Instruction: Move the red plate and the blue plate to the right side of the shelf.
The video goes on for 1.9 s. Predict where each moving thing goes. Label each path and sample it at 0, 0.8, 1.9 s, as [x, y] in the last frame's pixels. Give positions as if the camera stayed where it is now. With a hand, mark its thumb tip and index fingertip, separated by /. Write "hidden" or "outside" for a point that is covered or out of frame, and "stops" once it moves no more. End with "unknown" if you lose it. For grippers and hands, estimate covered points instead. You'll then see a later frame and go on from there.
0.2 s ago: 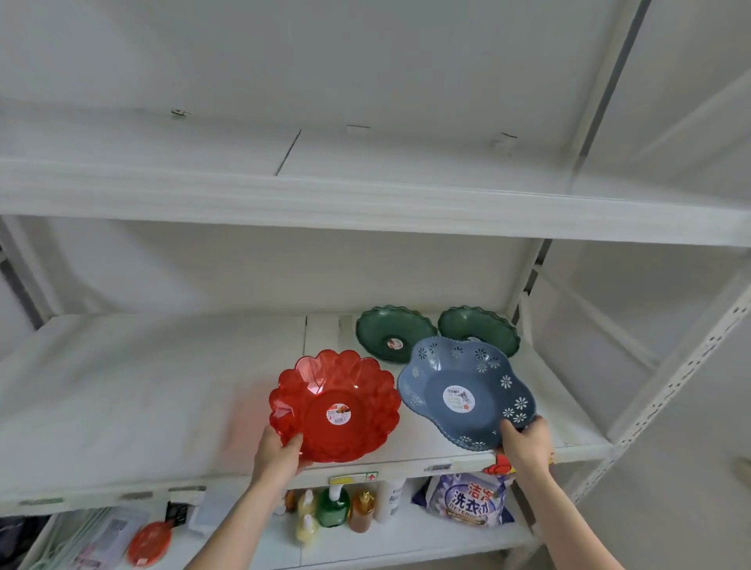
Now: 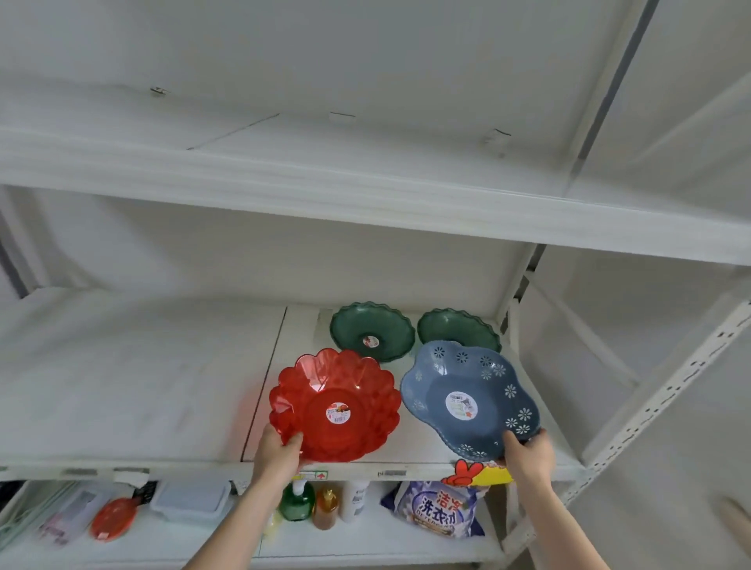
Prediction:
red scalloped plate: [336, 405] [380, 413] [384, 412]
blue flower-patterned plate: [468, 398] [487, 416] [487, 416]
left hand: [299, 431]/[294, 421] [354, 436]/[349, 429] [359, 427]/[351, 432]
right hand: [504, 439]/[506, 439] [519, 444]/[528, 441] [517, 437]/[533, 439]

